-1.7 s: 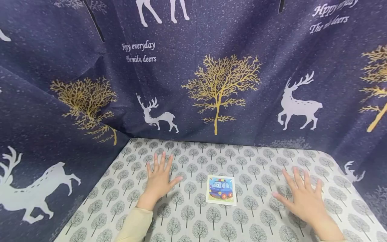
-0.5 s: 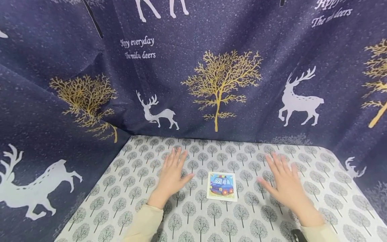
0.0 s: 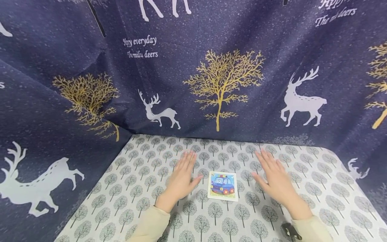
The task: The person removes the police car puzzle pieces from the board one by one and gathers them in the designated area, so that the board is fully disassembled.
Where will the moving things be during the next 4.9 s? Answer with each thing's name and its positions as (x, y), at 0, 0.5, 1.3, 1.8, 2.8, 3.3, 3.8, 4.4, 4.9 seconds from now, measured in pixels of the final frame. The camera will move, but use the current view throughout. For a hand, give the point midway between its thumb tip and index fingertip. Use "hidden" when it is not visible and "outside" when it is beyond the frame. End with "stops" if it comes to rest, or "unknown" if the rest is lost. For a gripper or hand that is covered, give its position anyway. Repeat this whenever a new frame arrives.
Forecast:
light blue sky corner puzzle piece: (215, 177) (215, 177) (215, 177) (215, 177) (215, 177) (214, 177) (214, 176) (214, 174) (224, 167)
left hand: (198, 165) (208, 174) (228, 196) (231, 200) unknown
right hand: (254, 163) (244, 159) (229, 159) (220, 167) (214, 175) (214, 175) (214, 174) (215, 172) (224, 165)

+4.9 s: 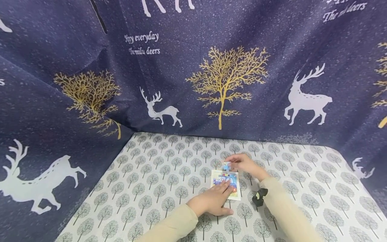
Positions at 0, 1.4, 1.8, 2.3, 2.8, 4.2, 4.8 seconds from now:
light blue sky corner puzzle piece: (226, 166) (250, 172) stops
right hand: (227, 164) (250, 171) (249, 173) (250, 174) (238, 168) (227, 177) (227, 176)

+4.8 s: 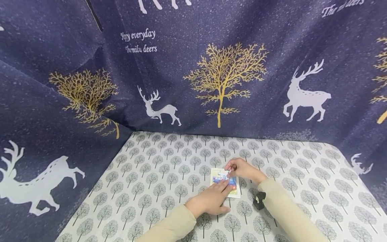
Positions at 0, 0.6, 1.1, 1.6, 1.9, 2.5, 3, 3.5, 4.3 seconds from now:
puzzle piece with police siren: (224, 173) (225, 173) (224, 173) (224, 173) (223, 172) (230, 169) (248, 163) (261, 170) (260, 171)
right hand: (227, 174) (225, 173) (226, 172) (227, 172) (226, 172) (232, 165) (250, 162) (263, 168) (263, 170)

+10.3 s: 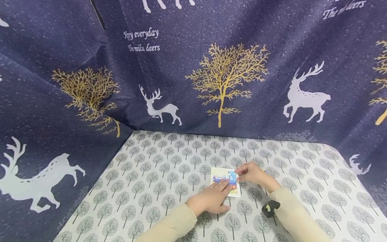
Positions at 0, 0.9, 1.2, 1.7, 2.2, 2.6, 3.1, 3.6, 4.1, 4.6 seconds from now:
blue corner puzzle piece with car window: (233, 175) (233, 175) (233, 175) (231, 174) (229, 173) (231, 173) (239, 164) (266, 163) (273, 171) (272, 172)
right hand: (235, 178) (235, 177) (236, 177) (234, 176) (232, 175) (232, 176) (240, 167) (266, 163) (275, 170) (275, 172)

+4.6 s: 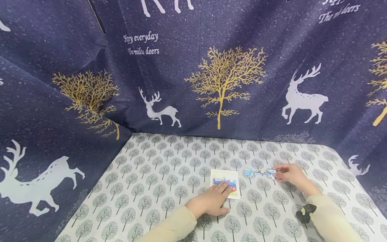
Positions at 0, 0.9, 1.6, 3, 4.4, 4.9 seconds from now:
right hand: (274, 173) (272, 167) (245, 164) (219, 181) (218, 182) (221, 175)

